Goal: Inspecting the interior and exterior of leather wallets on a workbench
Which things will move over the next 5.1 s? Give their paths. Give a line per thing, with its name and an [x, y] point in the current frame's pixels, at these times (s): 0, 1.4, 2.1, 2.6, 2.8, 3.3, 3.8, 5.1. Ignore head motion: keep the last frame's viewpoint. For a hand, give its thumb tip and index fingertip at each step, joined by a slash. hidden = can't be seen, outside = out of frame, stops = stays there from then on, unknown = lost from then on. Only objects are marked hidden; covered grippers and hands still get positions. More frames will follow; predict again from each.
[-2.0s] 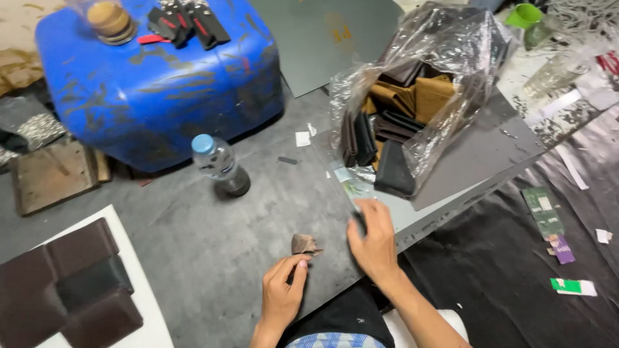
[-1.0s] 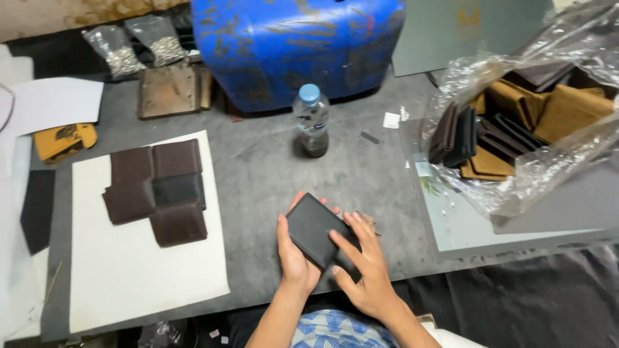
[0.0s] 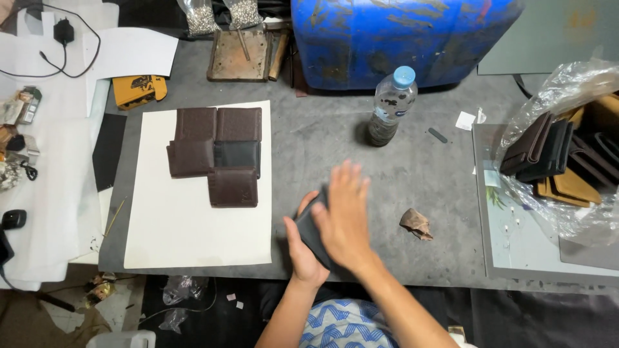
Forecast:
black leather wallet: [313, 230] [326, 224] [311, 224] [312, 225] [323, 226] [333, 231] [328, 232] [305, 221]
small brown rag: [416, 223] [416, 223] [416, 223] [409, 222] [382, 237] [327, 247] [320, 259] [318, 247]
left hand: [281, 216]/[311, 193] [297, 218]/[304, 187] [275, 218]/[296, 194] [276, 211]/[310, 196] [291, 210]/[323, 200] [310, 215]/[343, 204] [295, 207]/[333, 202] [268, 217]/[300, 197]
right hand: [314, 205]/[335, 169] [341, 236]/[342, 224] [326, 218]/[340, 185] [415, 228]/[412, 222] [382, 235]/[377, 232] [335, 251]/[323, 248] [327, 272]/[317, 261] [330, 263]/[319, 248]

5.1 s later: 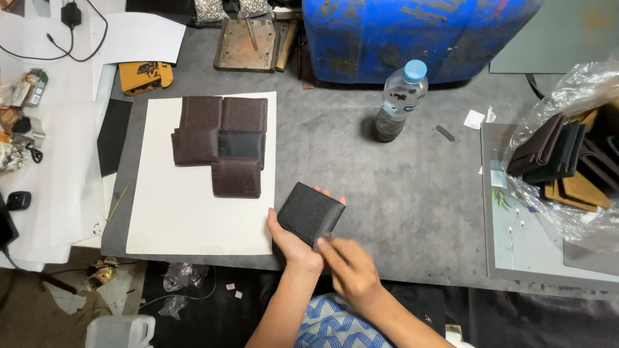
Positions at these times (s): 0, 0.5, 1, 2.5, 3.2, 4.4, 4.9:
black leather wallet: [309, 214] [311, 222] [335, 213] [319, 221] [321, 226] [323, 191] [330, 199]
small brown rag: [322, 240] [341, 217] [367, 216] [331, 228] [326, 197] [440, 69] [483, 95]
clear plastic bottle with blue cap: [400, 102] [400, 102] [400, 102] [400, 102] [400, 102] [405, 106] [381, 140]
left hand: [272, 208]/[305, 190] [276, 213]/[303, 189] [304, 205]/[304, 189] [290, 220]/[306, 199] [302, 218]/[322, 190] [313, 182]/[314, 179] unknown
right hand: [333, 256]/[322, 241] [357, 235]/[341, 218] [370, 213]/[366, 203] [336, 240]/[328, 225] [339, 208]/[325, 196] [424, 83]/[439, 65] [451, 146]/[434, 151]

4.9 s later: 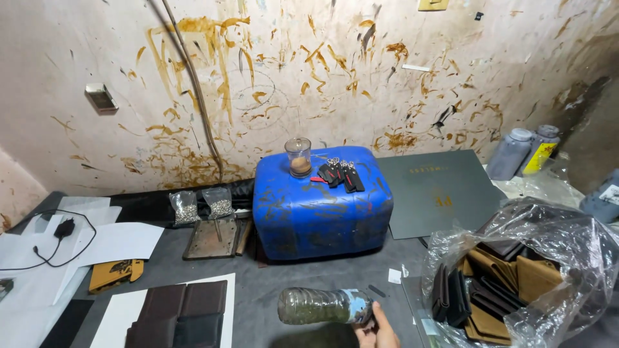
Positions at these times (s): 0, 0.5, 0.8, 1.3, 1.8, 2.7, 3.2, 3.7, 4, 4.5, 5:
small brown rag: [373, 265] [404, 275] [348, 254] [337, 332] outside outside outside outside outside outside outside
clear plastic bottle with blue cap: [327, 306] [359, 284] [344, 273] stops
right hand: [379, 303]/[370, 310] [392, 271]/[404, 262] [347, 261]/[347, 245] [341, 340]/[334, 331] outside outside outside outside outside outside outside

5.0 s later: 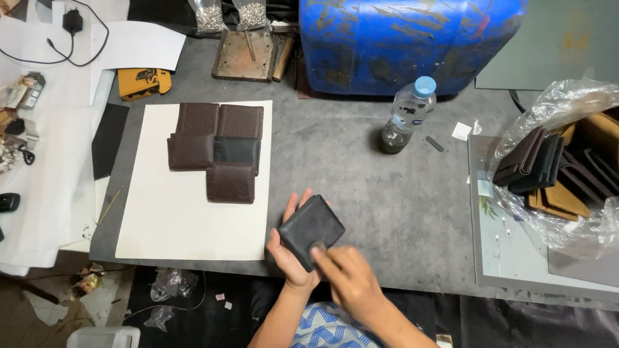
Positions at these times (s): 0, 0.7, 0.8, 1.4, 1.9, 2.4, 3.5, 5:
black leather wallet: [311, 231] [316, 238] [322, 224] [301, 232] [320, 250] [320, 237] [324, 234] [302, 231]
small brown rag: [318, 250] [330, 210] [304, 232] [320, 244] [316, 221] [318, 255] [353, 210] [323, 228]
left hand: [272, 229]/[296, 194] [285, 226]/[314, 197] [286, 225]/[314, 196] [262, 220]/[296, 195] [313, 215]/[328, 229] [308, 210]/[319, 228] [313, 228]/[326, 208] [268, 226]/[298, 205]
right hand: [329, 267]/[318, 250] [342, 226]/[329, 206] [313, 252]/[302, 233] [333, 257]/[317, 241] [331, 240]/[312, 226] [338, 265]/[317, 255] [370, 220]/[351, 208] [337, 240]/[326, 221]

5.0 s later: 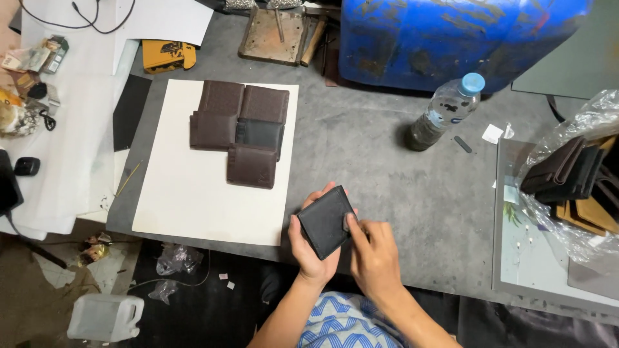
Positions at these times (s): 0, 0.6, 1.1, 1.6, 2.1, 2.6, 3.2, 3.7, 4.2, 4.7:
black leather wallet: [326, 222] [322, 224] [326, 226] [329, 232] [321, 223] [328, 228] [325, 218] [349, 213] [367, 254] [353, 236]
small brown rag: [347, 221] [340, 208] [340, 202] [332, 206] [356, 216] [361, 208] [345, 267] [389, 216] [390, 211] [378, 210]
left hand: [293, 214]/[324, 195] [294, 217]/[318, 188] [298, 218]/[316, 187] [316, 214]/[334, 191] [284, 207]/[313, 186] [293, 209]/[322, 189] [295, 202]/[315, 183] [283, 211]/[312, 207] [335, 222]/[346, 207] [298, 212]/[344, 186]
right hand: [359, 234]/[351, 214] [346, 226]/[339, 204] [351, 217]/[337, 201] [339, 223]/[327, 206] [370, 231]/[354, 213] [374, 222]/[354, 212] [358, 274]/[343, 267] [398, 227]/[390, 212] [397, 219]/[394, 204] [388, 221]/[379, 207]

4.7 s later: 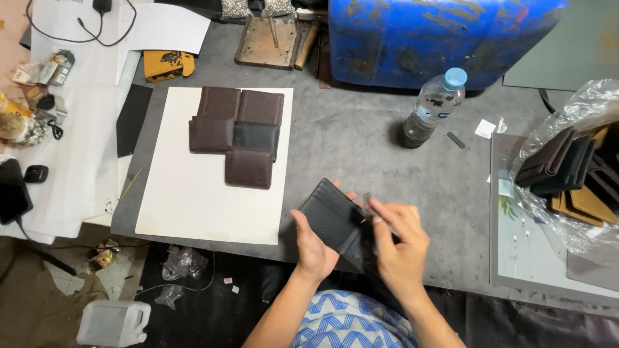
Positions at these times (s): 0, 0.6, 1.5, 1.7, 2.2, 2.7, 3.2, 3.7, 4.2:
black leather wallet: [346, 232] [341, 224] [339, 254] [347, 265] [341, 266] [337, 256] [332, 251] [326, 258] [315, 255]
small brown rag: [368, 206] [337, 238] [331, 225] [334, 212] [324, 249] [341, 237] [344, 244] [351, 230] [357, 224]
left hand: [291, 210]/[337, 184] [273, 215]/[312, 178] [285, 202]/[333, 183] [306, 195]/[354, 189] [298, 197]/[361, 205] [304, 197]/[350, 195] [299, 196]/[345, 196] [300, 196]/[338, 197] [295, 193]/[298, 202]
right hand: [379, 216]/[370, 203] [346, 251]/[336, 240] [341, 233]/[327, 225] [344, 226]/[329, 218] [332, 261]/[320, 255] [355, 242]/[337, 235] [362, 251]/[340, 242] [368, 237]/[349, 226] [371, 231]/[353, 223]

